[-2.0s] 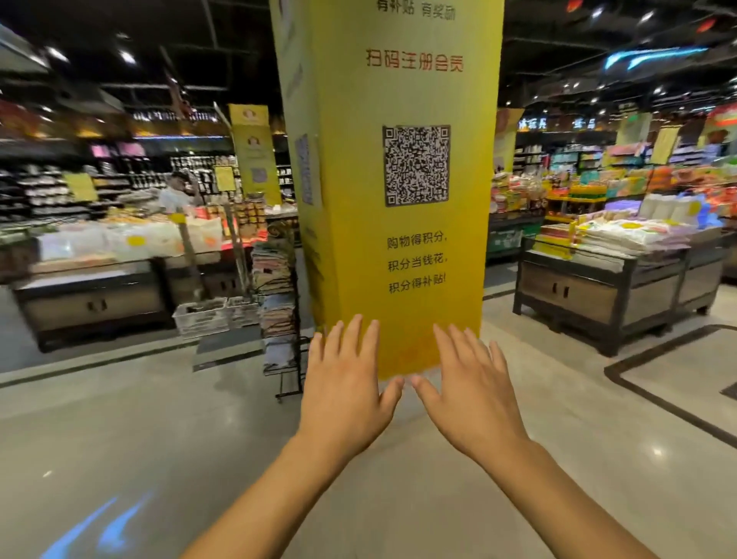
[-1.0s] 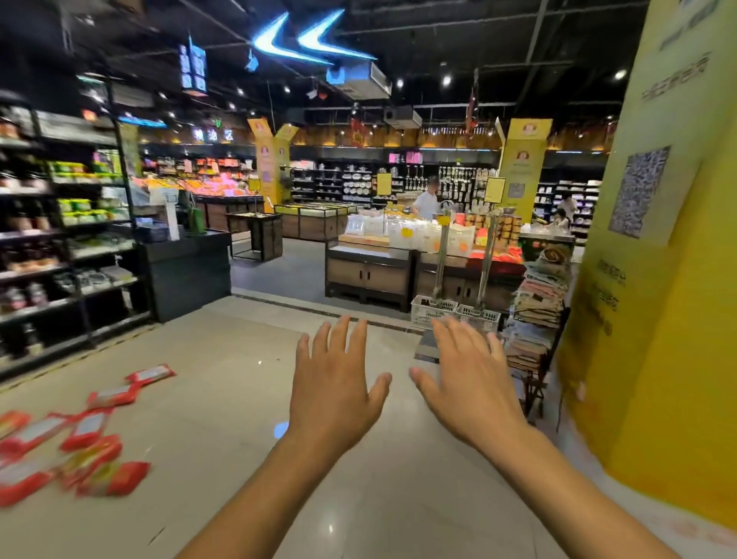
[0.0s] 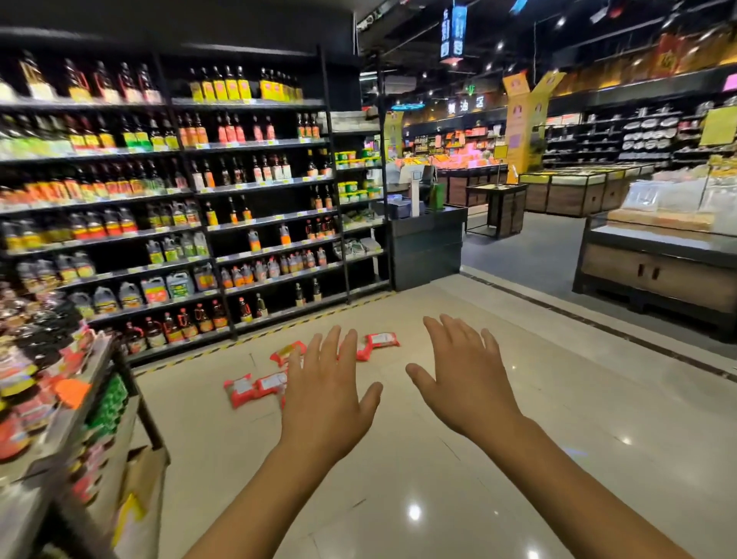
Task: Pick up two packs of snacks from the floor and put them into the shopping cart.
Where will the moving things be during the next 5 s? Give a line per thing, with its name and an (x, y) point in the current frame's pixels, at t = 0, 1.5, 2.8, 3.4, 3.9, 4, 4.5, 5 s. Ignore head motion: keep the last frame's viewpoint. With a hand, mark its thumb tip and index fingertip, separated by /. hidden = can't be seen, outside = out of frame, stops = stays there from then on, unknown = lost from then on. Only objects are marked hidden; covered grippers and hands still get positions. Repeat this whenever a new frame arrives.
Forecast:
red and gold snack pack: (347, 428) (347, 428) (347, 428) (347, 428) (347, 428) (347, 428) (347, 427) (310, 385)
red and gold snack pack: (331, 400) (331, 400) (331, 400) (331, 400) (331, 400) (331, 400) (326, 404) (308, 358)
left hand: (381, 370)/(352, 319) (359, 278)/(346, 263) (340, 294)/(325, 293) (325, 326)/(310, 330) (333, 385)/(321, 394) (335, 395)/(324, 405) (338, 417)/(331, 428) (304, 375)/(296, 391)
right hand: (408, 355)/(426, 310) (384, 271)/(391, 257) (356, 277)/(353, 272) (330, 311)/(326, 309) (333, 369)/(330, 368) (333, 379)/(331, 377) (333, 400)/(330, 395) (311, 357)/(309, 350)

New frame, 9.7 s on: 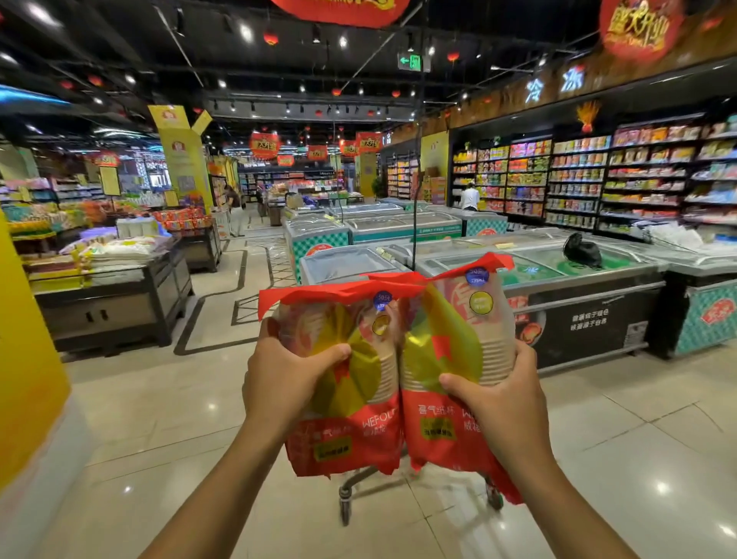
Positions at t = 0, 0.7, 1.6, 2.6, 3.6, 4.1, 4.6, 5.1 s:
red and gold snack pack: (340, 376) (348, 291) (365, 277) (361, 326) (369, 323) (374, 318) (374, 318) hidden
red and gold snack pack: (455, 365) (417, 291) (427, 268) (397, 316) (396, 313) (406, 289) (406, 289) hidden
left hand: (353, 340)/(299, 313) (354, 273)/(327, 275) (365, 266)/(341, 269) (360, 309)/(349, 319) (369, 313)/(359, 315) (392, 268)/(379, 259) (363, 259)/(346, 250) (282, 262)/(260, 247)
right hand: (437, 375)/(491, 343) (411, 299)/(446, 282) (424, 275)/(441, 268) (397, 311)/(409, 311) (396, 307)/(403, 302) (398, 267)/(402, 255) (367, 258)/(368, 244) (285, 261)/(283, 246)

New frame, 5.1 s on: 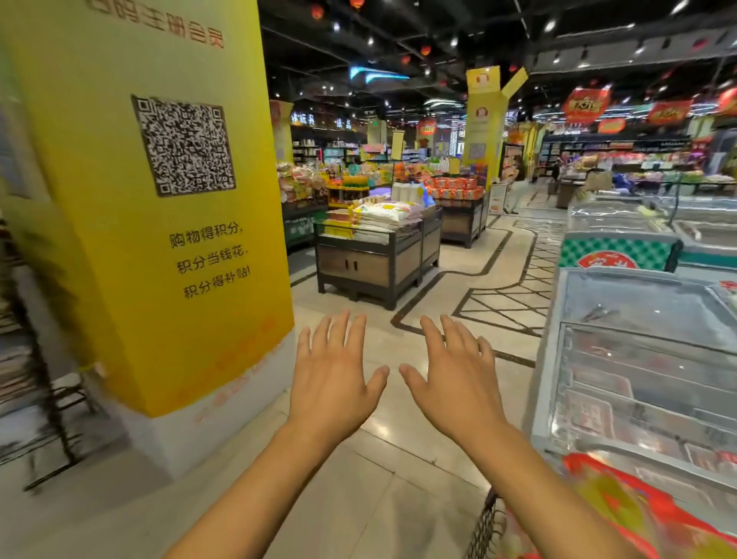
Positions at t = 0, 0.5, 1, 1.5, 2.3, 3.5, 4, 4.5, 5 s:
left hand: (390, 355)/(360, 301) (85, 389)/(46, 344) outside unknown
right hand: (400, 354)/(422, 309) (106, 381)/(132, 322) outside outside unknown

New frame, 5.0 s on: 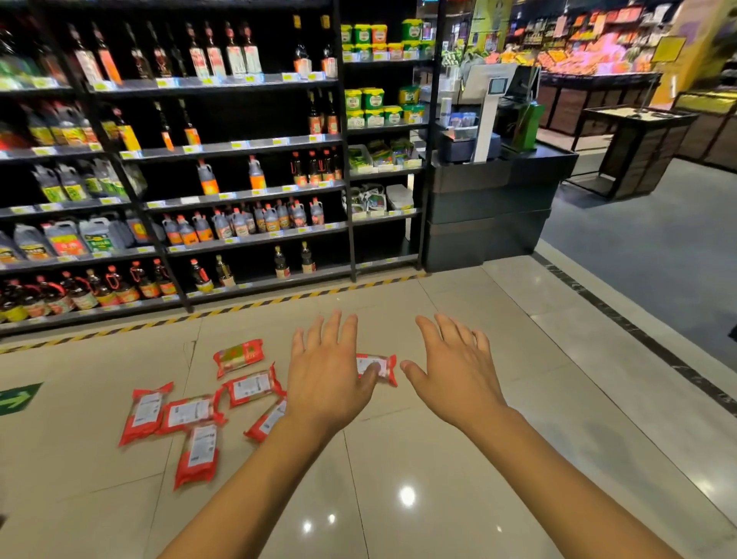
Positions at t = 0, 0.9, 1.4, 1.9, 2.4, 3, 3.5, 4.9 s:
red snack pack with white label: (326, 378) (326, 378) (326, 378) (326, 378) (326, 378) (327, 378) (305, 302) outside
red snack pack with white label: (375, 368) (375, 368) (375, 368) (375, 368) (375, 368) (360, 367) (337, 284) (85, 194)
left hand: (379, 351)/(351, 302) (354, 280)/(331, 269) (335, 268)/(317, 265) (329, 307)/(313, 306) (336, 366)/(325, 367) (332, 378)/(325, 384) (314, 304)/(295, 308) (38, 270)/outside
right hand: (403, 356)/(419, 312) (375, 276)/(376, 257) (359, 255)/(360, 243) (358, 294)/(357, 285) (365, 353)/(366, 342) (361, 365)/(367, 358) (330, 279)/(340, 272) (51, 199)/(56, 182)

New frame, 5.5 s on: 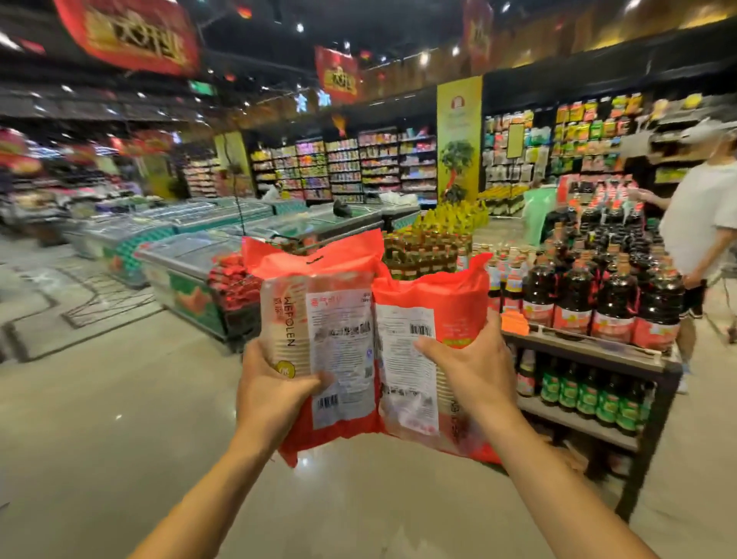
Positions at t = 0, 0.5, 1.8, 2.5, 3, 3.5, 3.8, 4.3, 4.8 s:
red snack pack with white label: (321, 343) (214, 318) (209, 255) (213, 243) (209, 230) (220, 223) (230, 217) (237, 215) (239, 214)
red snack pack with white label: (433, 357) (311, 315) (259, 258) (254, 245) (244, 230) (251, 228) (258, 223) (263, 220) (262, 217)
left hand: (330, 380)/(287, 349) (230, 346)/(187, 327) (217, 271)/(190, 261) (220, 255)/(199, 249) (215, 241)/(197, 235) (226, 232)/(210, 228) (235, 225)/(220, 222) (242, 221)/(229, 220) (243, 221)/(232, 218)
right hand: (412, 337)/(467, 308) (289, 302)/(324, 281) (248, 247)/(267, 239) (244, 237)/(258, 230) (234, 223)/(248, 218) (243, 221)/(255, 217) (251, 216)/(262, 213) (257, 214)/(266, 211) (257, 211)/(265, 208)

